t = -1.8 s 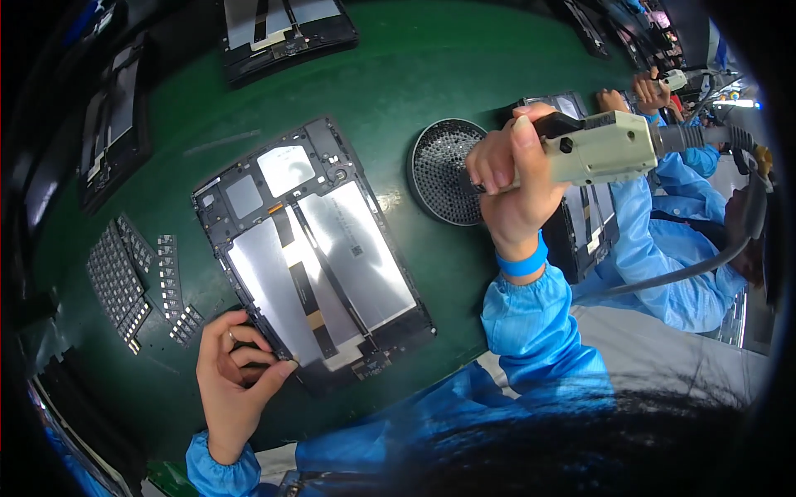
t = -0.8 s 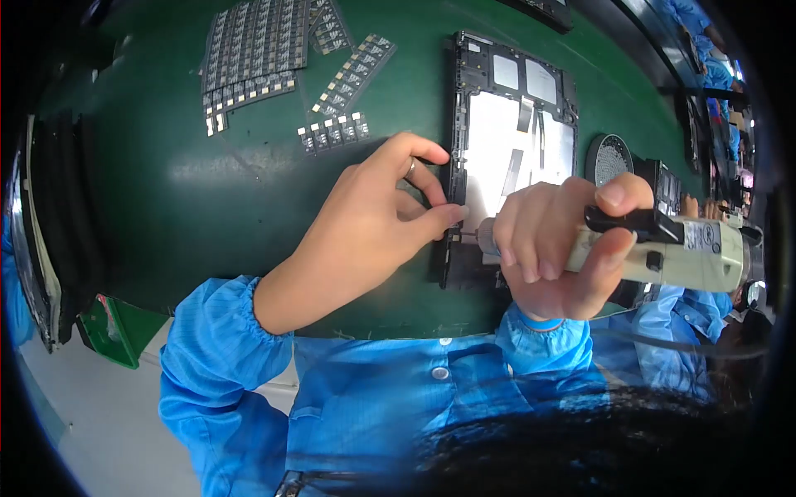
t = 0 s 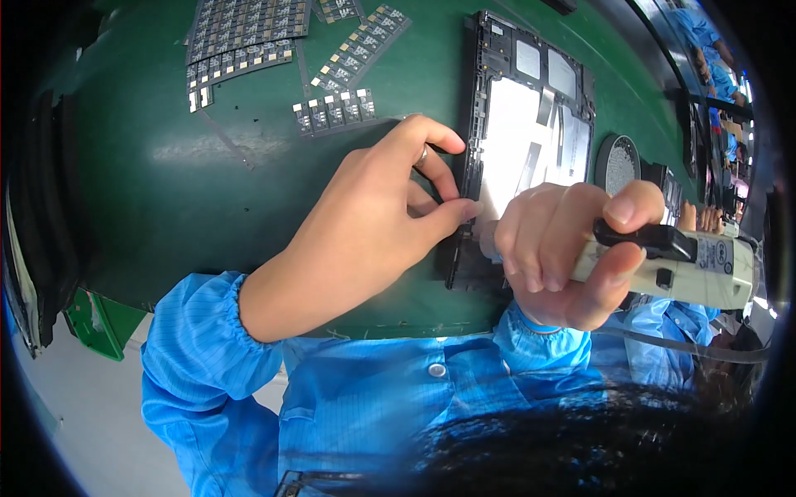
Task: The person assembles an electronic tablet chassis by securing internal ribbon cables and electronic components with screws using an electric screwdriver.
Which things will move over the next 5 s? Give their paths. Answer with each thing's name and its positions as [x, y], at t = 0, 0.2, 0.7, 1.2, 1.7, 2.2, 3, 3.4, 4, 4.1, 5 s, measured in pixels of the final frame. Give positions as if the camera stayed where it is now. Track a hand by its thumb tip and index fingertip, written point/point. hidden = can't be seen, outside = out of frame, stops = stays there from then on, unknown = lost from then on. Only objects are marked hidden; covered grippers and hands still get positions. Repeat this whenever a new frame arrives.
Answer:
pale green electric screwdriver: [659, 265] [658, 261] [567, 202] [686, 242] [658, 273] [646, 283] [733, 302] [737, 279] [718, 270] [717, 258] [712, 252]
black and silver tablet chassis: [529, 143] [528, 140] [609, 135] [587, 165] [536, 147] [527, 153] [571, 150] [578, 144] outside outside outside
left hand: [457, 215]/[457, 153] [456, 212]/[456, 151] [420, 245]/[420, 165] [441, 231]/[436, 163] [456, 193]/[442, 155] [459, 197]/[443, 158] [458, 270]/[469, 215] [500, 273]/[556, 208] [591, 32]/outside [569, 2]/outside outside
right hand: [649, 263]/[620, 195] [644, 258]/[605, 198] [470, 204]/[481, 192] [644, 234]/[604, 179] [618, 255]/[588, 186] [618, 276]/[579, 198] [730, 315]/[731, 263] [735, 269]/[735, 240] [716, 260]/[713, 232] [713, 249]/[710, 219] [705, 226]/[700, 205]

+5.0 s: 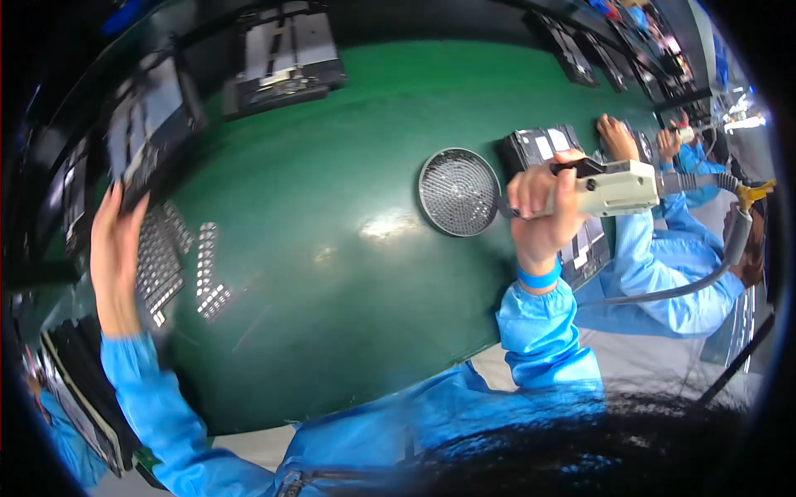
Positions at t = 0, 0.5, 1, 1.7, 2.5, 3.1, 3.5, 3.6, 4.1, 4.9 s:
pale green electric screwdriver: [606, 190] [580, 185] [563, 176] [548, 255] [436, 309] [429, 305] [427, 300] [422, 300] [402, 308] [332, 337]
black and silver tablet chassis: [149, 121] [331, 239] [327, 255] stops
short strip of small components: [214, 301] [214, 301] [214, 301] [229, 303] hidden hidden hidden hidden [226, 317] [226, 317]
left hand: [116, 193]/[127, 176] [318, 353]/[271, 302] [266, 357]/[244, 318] [234, 307]/[222, 294] [256, 321]/[260, 300] [268, 323]/[270, 323] [297, 326]/[296, 317] [300, 327]/[299, 320] [307, 323]/[309, 321] [310, 330]/[287, 313]
right hand: [574, 173]/[557, 152] [535, 171]/[526, 153] [524, 164]/[512, 153] [554, 250]/[508, 193] [419, 307]/[352, 258] [439, 307]/[356, 254] [440, 311]/[361, 246] [437, 311]/[357, 246] [420, 314]/[339, 246] [340, 349]/[287, 272]

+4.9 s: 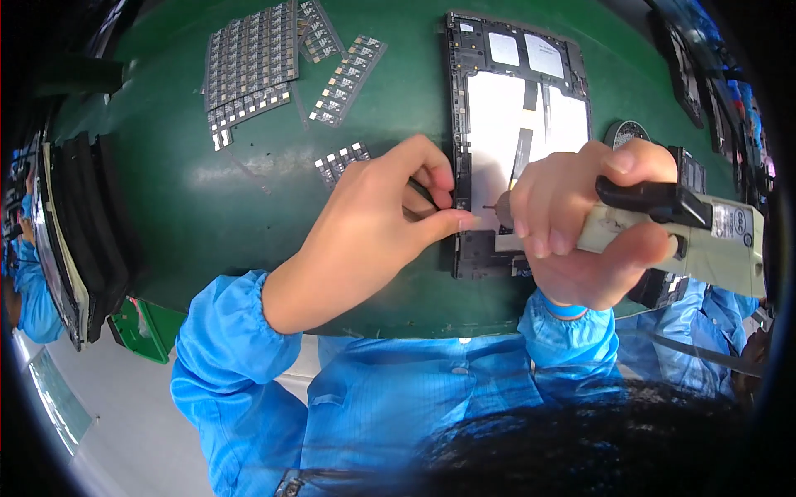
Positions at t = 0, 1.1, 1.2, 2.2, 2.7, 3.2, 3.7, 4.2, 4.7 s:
pale green electric screwdriver: [672, 239] [635, 210] [634, 207] [723, 234] [720, 222] [719, 221] [731, 251] [643, 268] [629, 259]
black and silver tablet chassis: [520, 143] [521, 140] [520, 139] [492, 147] [478, 153] [484, 146] [507, 151] [528, 136] [533, 131]
left hand: [456, 222]/[437, 189] [450, 231]/[438, 185] [449, 231]/[438, 185] [444, 223]/[422, 154] [437, 229]/[418, 156] [441, 224]/[424, 152] [456, 204]/[436, 158] [459, 205]/[446, 161] [459, 205]/[447, 158]
right hand: [678, 257]/[610, 131] [561, 193]/[535, 124] [552, 192]/[531, 126] [696, 194]/[700, 180] [690, 184]/[692, 173] [693, 185]/[686, 171] [723, 241]/[717, 189] [606, 251]/[590, 176] [594, 251]/[575, 176]

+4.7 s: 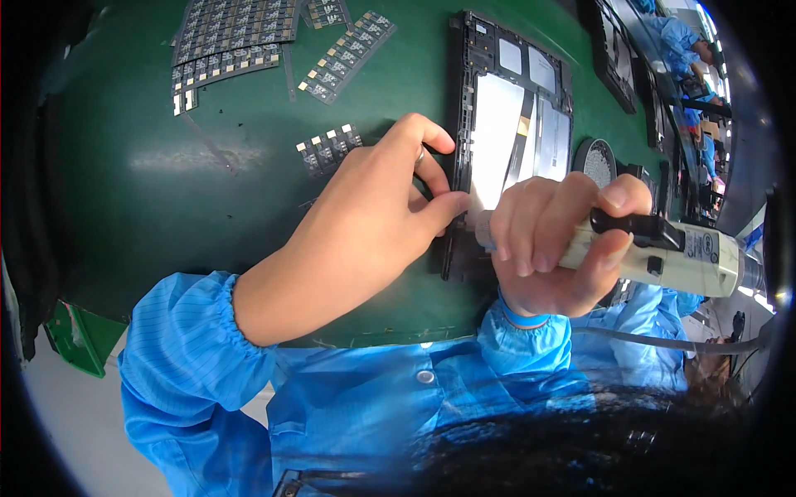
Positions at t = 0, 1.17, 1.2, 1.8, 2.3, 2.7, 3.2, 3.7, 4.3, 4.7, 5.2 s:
pale green electric screwdriver: [655, 255] [710, 246] [704, 240] [681, 226] [679, 221] [677, 219] [704, 251] [700, 248] [699, 247] [703, 248] [705, 253]
black and silver tablet chassis: [514, 139] [458, 20] [459, 7] outside stops
black and silver tablet chassis: [613, 56] [613, 56] [613, 56] [613, 56] [590, 51] [586, 39] [521, 149] [514, 152] stops
short strip of small components: [328, 149] [328, 149] [328, 149] [328, 149] [328, 149] [328, 149] [328, 149] [328, 149] [353, 154] hidden hidden
left hand: [454, 204]/[442, 155] [493, 83]/[522, 55] [491, 59]/[519, 34] [586, 70]/[596, 36] [591, 48]/[577, 6] [584, 16]/outside [438, 259]/[420, 168] [337, 149]/[352, 102] [359, 164]/[353, 130] [373, 148]/[376, 133] [424, 162]/[440, 143]
right hand: [624, 249]/[610, 182] [698, 228]/[693, 201] [693, 220]/[688, 198] [658, 193]/[658, 182] [652, 186]/[658, 180] [652, 184]/[650, 176] [697, 239]/[698, 208] [694, 243]/[689, 201] [693, 245]/[685, 199] [701, 250]/[694, 195] [696, 254]/[691, 200]

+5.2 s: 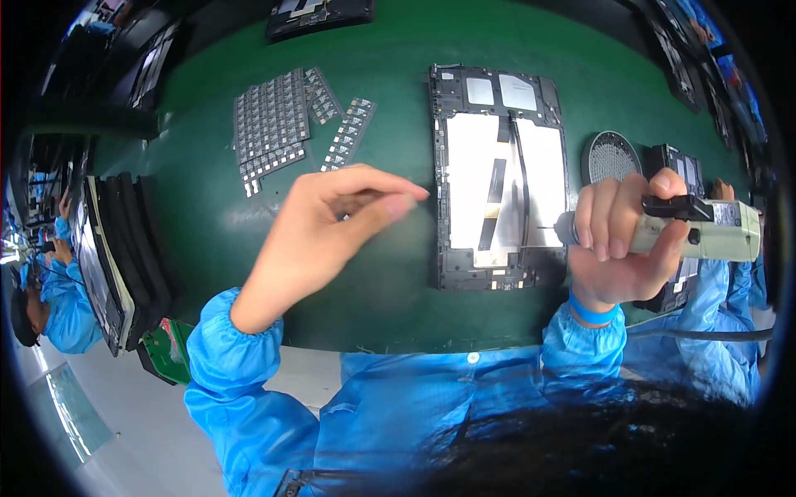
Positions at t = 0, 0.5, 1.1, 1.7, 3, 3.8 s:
pale green electric screwdriver: [696, 229] [691, 226] [602, 226] [558, 197] [576, 174] [706, 195]
black and silver tablet chassis: [500, 178] [500, 178] [494, 170] [494, 163] [495, 146] [490, 174]
left hand: [397, 210]/[411, 192] [440, 234]/[439, 223] [446, 238]/[419, 209] [438, 242]/[425, 209] [443, 241]/[425, 211] [421, 255]/[402, 222]
right hand: [688, 232]/[660, 169] [690, 231]/[655, 162] [590, 223]/[543, 163] [502, 200]/[484, 163] [442, 196]/[456, 157] [688, 174]/[675, 151]

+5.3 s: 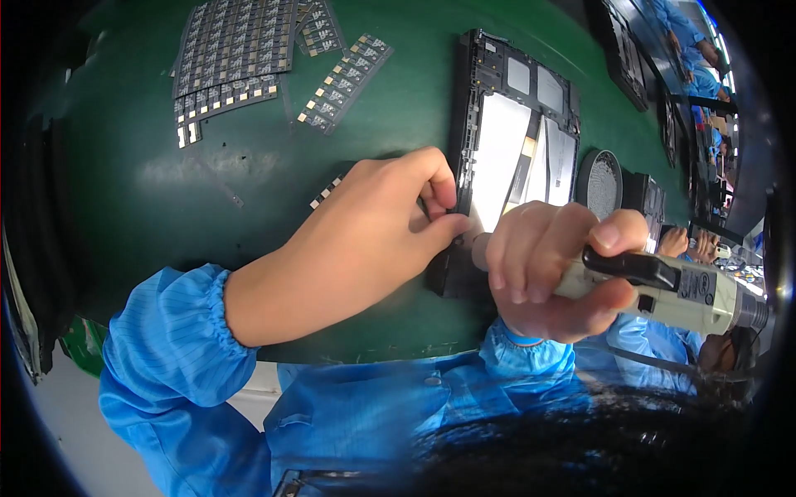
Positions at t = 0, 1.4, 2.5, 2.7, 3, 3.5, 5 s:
pale green electric screwdriver: [659, 288] [736, 269] [686, 233] stops
black and silver tablet chassis: [516, 159] [593, 172] outside stops
black and silver tablet chassis: [618, 56] [618, 56] [618, 56] [607, 63] [608, 59] [609, 56] [552, 158]
left hand: [450, 226]/[440, 206] [495, 281]/[531, 222] [609, 78]/[612, 38] [602, 58]/[609, 36] [610, 46]/[616, 32] [575, 43]/[575, 22] [313, 222]/[315, 198]
right hand: [635, 311]/[609, 232] [729, 256]/[724, 216] [658, 198]/[662, 189] [658, 197]/[662, 188] [653, 196]/[660, 189] [658, 190]/[659, 182] [669, 195]/[661, 181]

